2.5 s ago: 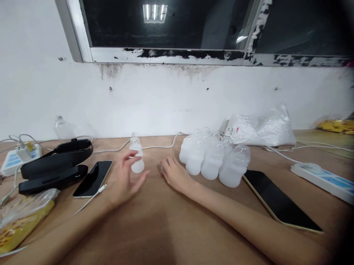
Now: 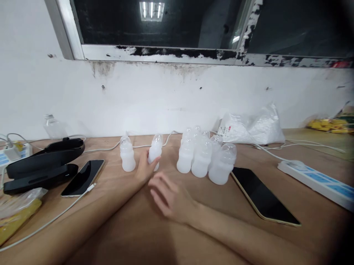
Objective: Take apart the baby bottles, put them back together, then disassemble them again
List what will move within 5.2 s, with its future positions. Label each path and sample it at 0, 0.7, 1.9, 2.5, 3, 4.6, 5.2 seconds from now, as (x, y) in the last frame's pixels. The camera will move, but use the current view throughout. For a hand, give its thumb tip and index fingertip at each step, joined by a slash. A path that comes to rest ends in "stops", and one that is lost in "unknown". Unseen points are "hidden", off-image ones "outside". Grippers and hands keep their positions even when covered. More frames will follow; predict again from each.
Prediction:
frosted baby bottle body: (128, 159) (128, 159) (156, 159) (171, 158) (170, 156) (170, 156) (167, 159)
clear dome bottle cap: (126, 141) (126, 141) (155, 142) (172, 141) (172, 140) (172, 140) (167, 151)
translucent screw ring: (126, 148) (126, 148) (156, 148) (171, 147) (172, 146) (172, 146) hidden
frosted baby bottle with nipple: (155, 155) (174, 150) stops
clear dome bottle cap: (158, 141) (176, 136) (179, 136) stops
left hand: (159, 156)/(155, 150) (180, 156)/(178, 142) (158, 164)/(155, 156) (172, 163)/(169, 153) (131, 222)/(141, 191) (133, 218)/(142, 187) (134, 187)/(138, 165)
right hand: (154, 188)/(147, 182) (149, 204)/(147, 204) (149, 204)/(146, 204) (148, 204)/(146, 205) (165, 214)/(157, 188) (165, 213)/(156, 189) (161, 148)/(162, 144)

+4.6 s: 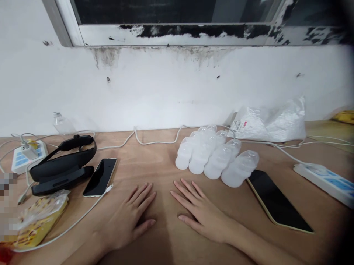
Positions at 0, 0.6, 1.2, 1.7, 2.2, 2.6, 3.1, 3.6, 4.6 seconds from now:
frosted baby bottle body: (184, 158) (181, 161) (168, 175) (163, 172) (163, 178) (159, 178) (163, 186) (165, 187) (155, 182)
clear dome bottle cap: (188, 143) (182, 154) (175, 166) (177, 168) (172, 175) (170, 176) (170, 182) (175, 183) (169, 177)
translucent screw ring: (186, 148) hidden hidden (169, 170) hidden hidden hidden hidden (163, 179)
left hand: (153, 223)/(159, 193) (153, 195)/(155, 173) (170, 178)/(171, 166) (172, 179)/(165, 166) (167, 183)/(167, 171) (162, 184)/(167, 176) (167, 193)/(166, 177) (168, 194)/(167, 180) (155, 188)/(157, 175)
right hand: (182, 217)/(172, 193) (177, 154)/(177, 148) (164, 171)/(171, 165) (169, 176)/(170, 166) (167, 183)/(170, 176) (165, 186)/(170, 179) (163, 198)/(164, 185) (170, 199)/(167, 183) (164, 178)/(165, 175)

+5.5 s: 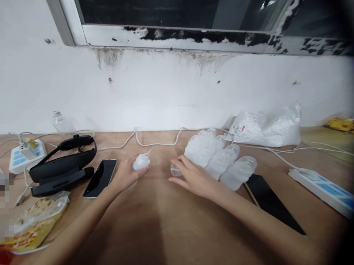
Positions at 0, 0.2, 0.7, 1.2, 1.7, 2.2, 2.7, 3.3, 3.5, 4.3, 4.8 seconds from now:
frosted baby bottle body: (138, 164) (143, 166) (152, 166) (152, 176) (144, 171) (125, 152) stops
clear dome bottle cap: (176, 169) (176, 164) (177, 153) stops
translucent screw ring: (143, 160) (149, 162) (156, 159) (159, 172) (162, 163) (170, 174) (165, 173) (155, 170) (154, 159) (151, 158) (151, 157)
clear silicone nipple: (148, 155) (155, 157) (161, 156) (167, 170) (168, 164) (173, 174) (167, 172) (166, 162) (162, 157) stops
frosted baby bottle body: (201, 160) (201, 160) (201, 160) (201, 160) (201, 160) (201, 160) (201, 160) (201, 160) (201, 160) (201, 160) (195, 167)
clear dome bottle cap: (207, 147) (207, 147) (207, 147) (207, 147) (207, 147) (207, 147) (207, 147) (207, 147) (207, 147) (207, 147) (195, 155)
left hand: (147, 169)/(144, 166) (152, 170)/(149, 166) (157, 171)/(151, 160) (151, 183)/(156, 169) (145, 181)/(150, 167) (131, 153)/(123, 144) (164, 183)/(165, 167) (156, 174)/(155, 168) (152, 164)/(152, 156) (150, 162)/(150, 153) (159, 160)/(160, 151)
right hand: (174, 176)/(174, 164) (163, 160)/(163, 153) (158, 167)/(156, 155) (166, 181)/(158, 159) (171, 165)/(157, 169) (172, 180)/(165, 169) (166, 174)/(163, 172) (168, 162)/(166, 161) (165, 159)/(163, 155) (162, 159)/(161, 151) (198, 158)/(202, 151)

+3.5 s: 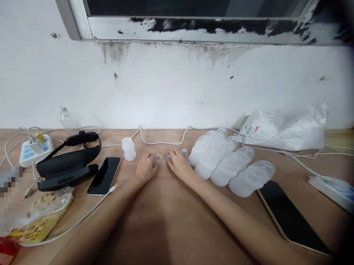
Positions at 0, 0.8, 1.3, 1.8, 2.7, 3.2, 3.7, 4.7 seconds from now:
frosted baby bottle body: (206, 167) (206, 167) (204, 169) (174, 174) (164, 170) (168, 175) (168, 181) (146, 206)
clear dome bottle cap: (218, 148) (218, 148) (205, 156) (190, 165) (174, 165) (179, 171) (181, 180) (199, 207)
translucent screw ring: hidden hidden hidden (182, 168) hidden hidden hidden (156, 202)
left hand: (156, 163)/(157, 155) (154, 161)/(154, 152) (165, 160)/(165, 151) (179, 181)/(178, 164) (168, 176)/(169, 158) (165, 182)/(171, 162) (162, 183)/(171, 169) (149, 214)/(154, 200)
right hand: (170, 159)/(168, 155) (167, 158)/(166, 150) (207, 160)/(211, 152) (186, 174)/(180, 165) (173, 172)/(165, 159) (176, 174)/(168, 165) (174, 176)/(170, 177) (189, 222)/(190, 214)

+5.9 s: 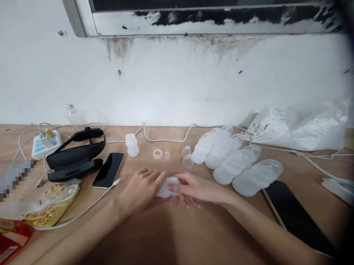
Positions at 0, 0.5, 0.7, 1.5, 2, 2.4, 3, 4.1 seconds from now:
frosted baby bottle body: (163, 190) (153, 189) (158, 191) (150, 147) (149, 145) (145, 146) stops
translucent screw ring: (173, 185) (167, 189) (170, 186) (177, 186) (176, 184) (170, 180) (164, 166) hidden
clear silicone nipple: hidden (175, 188) (179, 186) (178, 185) (178, 183) (173, 178) (174, 154) (179, 156)
left hand: (168, 194)/(164, 183) (162, 206)/(165, 183) (167, 204)/(166, 180) (154, 150)/(152, 138) (151, 148)/(149, 132) (173, 189)/(175, 175) (162, 172)/(167, 162) (171, 155)/(171, 149)
right hand: (167, 185)/(171, 194) (169, 206)/(163, 181) (172, 191)/(166, 183) (183, 190)/(175, 177) (178, 184)/(178, 183) (174, 179)/(172, 179) (171, 154)/(171, 149) (180, 151)/(181, 147)

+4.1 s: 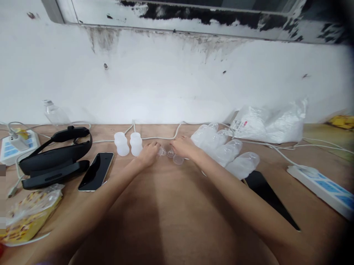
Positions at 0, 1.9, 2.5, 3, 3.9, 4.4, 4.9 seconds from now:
frosted baby bottle with nipple: (196, 139) (196, 139) (196, 139) (196, 139) (192, 150) (176, 171) (163, 195)
clear dome bottle cap: (202, 130) (202, 130) (202, 130) (202, 130) (200, 145) (198, 158) (177, 189)
right hand: (171, 148)/(171, 145) (160, 152)/(159, 151) (169, 153)/(170, 150) (169, 147)/(168, 144) (186, 138)/(188, 132) (183, 164)/(182, 153) (173, 197)/(165, 185)

